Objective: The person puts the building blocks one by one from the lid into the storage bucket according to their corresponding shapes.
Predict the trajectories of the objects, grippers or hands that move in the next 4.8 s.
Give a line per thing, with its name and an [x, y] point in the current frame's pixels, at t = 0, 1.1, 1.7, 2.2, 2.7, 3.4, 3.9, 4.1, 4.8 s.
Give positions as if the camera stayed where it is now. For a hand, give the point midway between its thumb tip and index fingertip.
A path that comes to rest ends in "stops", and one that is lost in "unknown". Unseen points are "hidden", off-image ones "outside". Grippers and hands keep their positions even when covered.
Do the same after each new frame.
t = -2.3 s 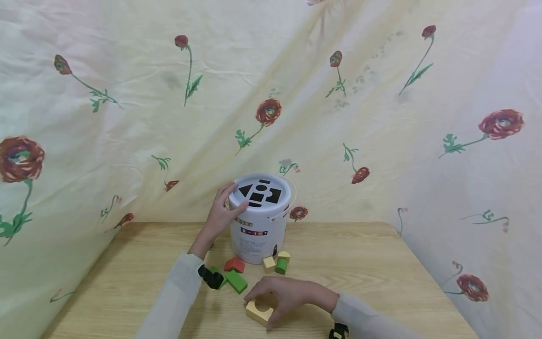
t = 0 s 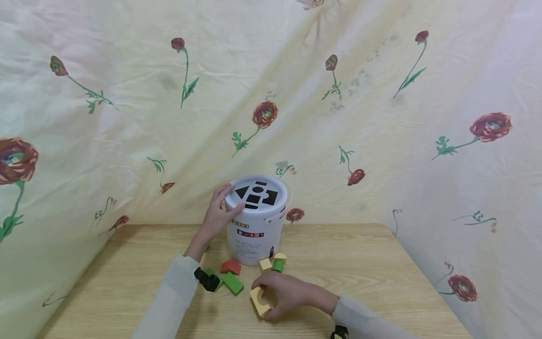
yellow arch block: [259, 302] [274, 260] [280, 230] [284, 206] [281, 192] [276, 190] [274, 192] stops
right hand: [267, 303] [282, 261] [286, 230] [294, 206] [289, 193] [282, 189] [279, 192] stops

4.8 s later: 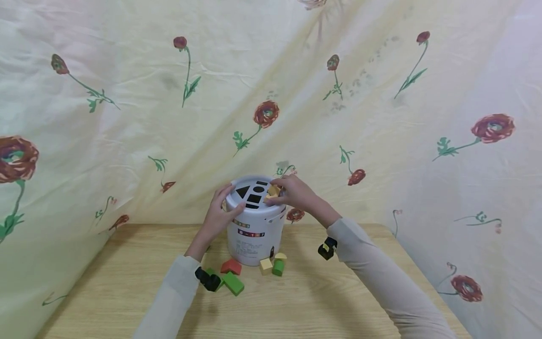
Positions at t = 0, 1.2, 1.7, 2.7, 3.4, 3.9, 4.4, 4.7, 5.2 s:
right hand: [277, 194] [280, 194] [283, 195] [284, 241] [291, 261] [289, 268] [287, 270] [288, 271] [288, 277]

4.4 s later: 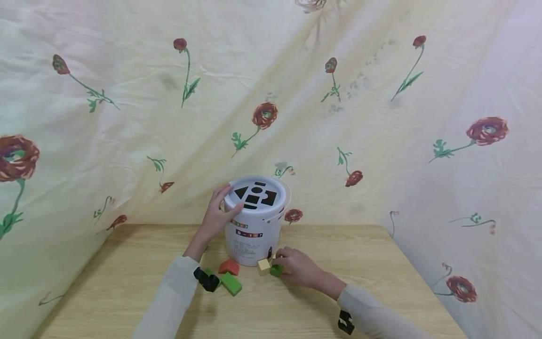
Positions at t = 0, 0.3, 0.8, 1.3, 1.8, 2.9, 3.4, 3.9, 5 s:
green cylinder block: [276, 270] [278, 272] [279, 275] [277, 271] [269, 253] [264, 189] [260, 184] [259, 183] [257, 187]
right hand: [285, 271] [286, 272] [286, 277] [283, 273] [277, 255] [272, 190] [266, 185] stops

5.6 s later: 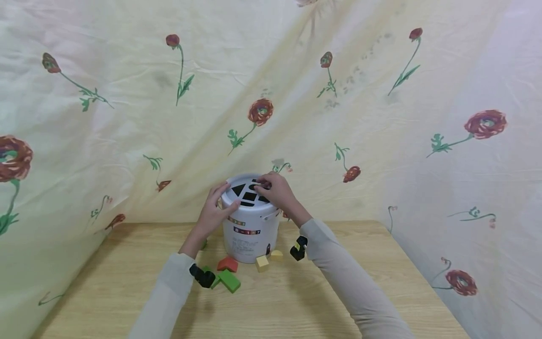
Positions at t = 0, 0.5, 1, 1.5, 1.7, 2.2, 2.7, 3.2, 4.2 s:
right hand: [264, 185] [265, 184] [263, 188] [255, 235] [252, 251] [245, 274] [242, 286] [242, 289] [245, 286]

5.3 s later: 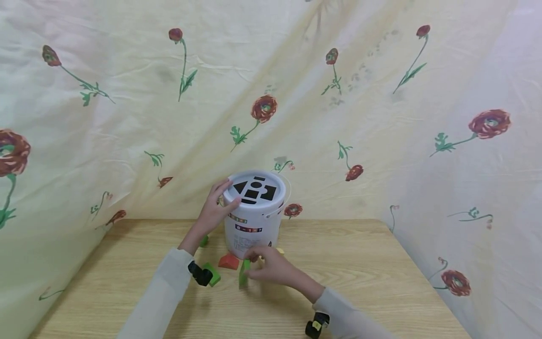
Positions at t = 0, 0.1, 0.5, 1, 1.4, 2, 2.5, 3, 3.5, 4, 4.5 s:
green rectangular block: [245, 273] [247, 270] [256, 251] [269, 204] [274, 181] [266, 171] [265, 172] [262, 171] [262, 172] hidden hidden
right hand: [253, 268] [255, 265] [265, 246] [283, 199] [286, 176] [277, 168] [275, 168] [272, 167] stops

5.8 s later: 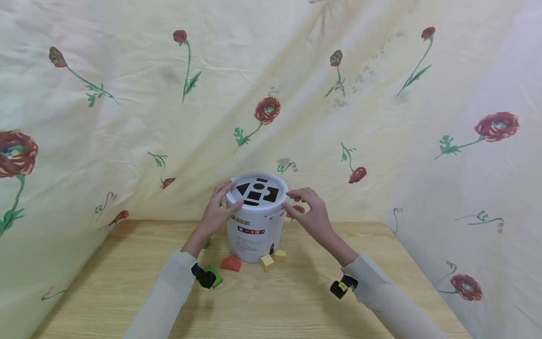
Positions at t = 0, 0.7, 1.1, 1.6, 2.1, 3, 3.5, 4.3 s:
yellow half-round block: [280, 254] [280, 254] [279, 255] [280, 259] [280, 262] [284, 271] [278, 266] [266, 214]
right hand: [294, 201] [291, 245] [290, 254] [290, 262] [289, 264] [292, 274] [285, 268] [275, 218]

